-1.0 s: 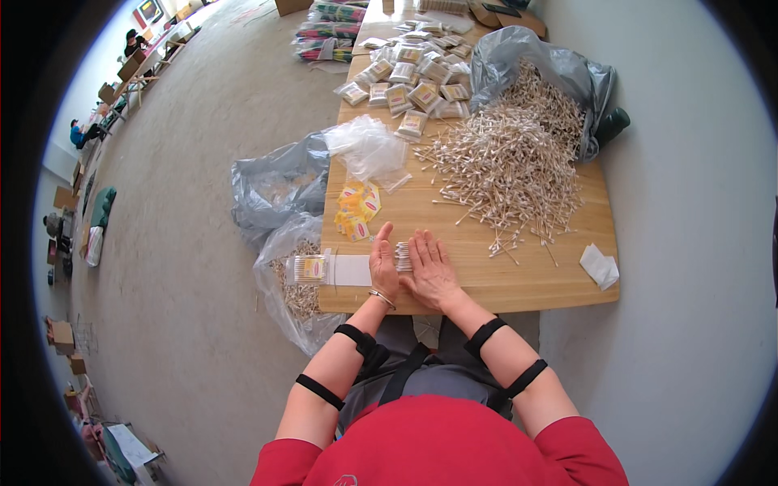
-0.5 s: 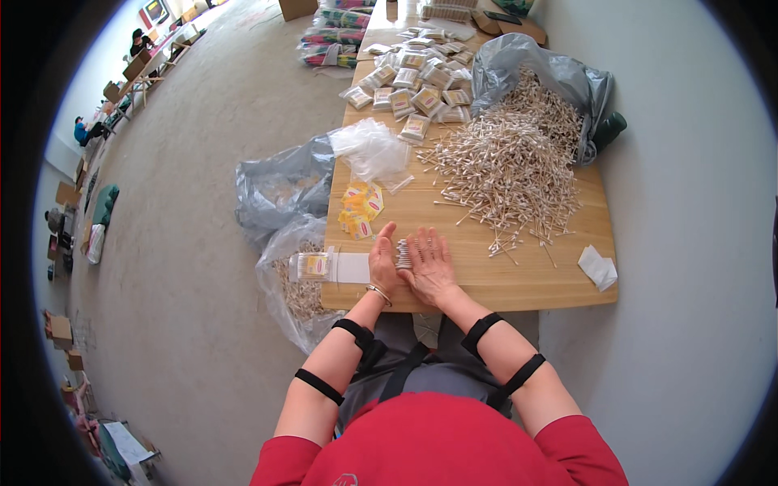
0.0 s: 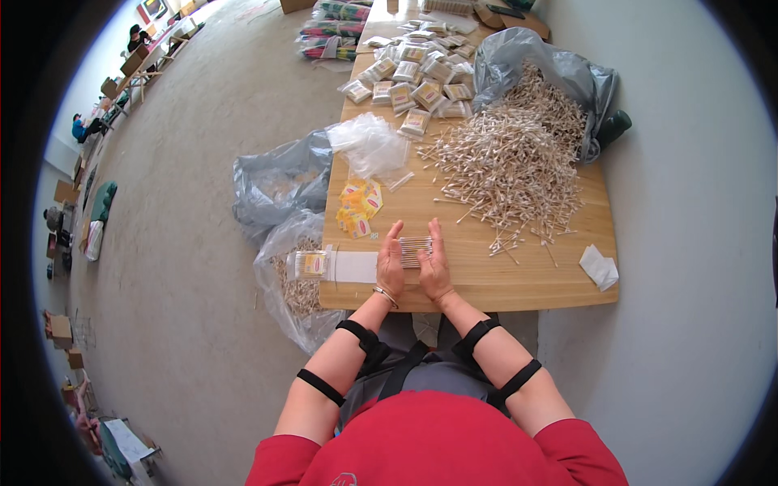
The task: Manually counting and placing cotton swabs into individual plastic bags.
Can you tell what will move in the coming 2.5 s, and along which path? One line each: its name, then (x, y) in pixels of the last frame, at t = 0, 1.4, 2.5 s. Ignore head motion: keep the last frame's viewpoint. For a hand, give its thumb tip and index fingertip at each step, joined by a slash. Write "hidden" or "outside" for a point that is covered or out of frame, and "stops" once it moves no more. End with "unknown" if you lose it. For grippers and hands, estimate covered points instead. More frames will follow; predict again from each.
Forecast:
left hand: (393, 238)/(398, 223) (377, 234)/(387, 223) (380, 238)/(386, 225)
right hand: (420, 250)/(432, 221) (396, 286)/(408, 242) (411, 254)/(409, 237)

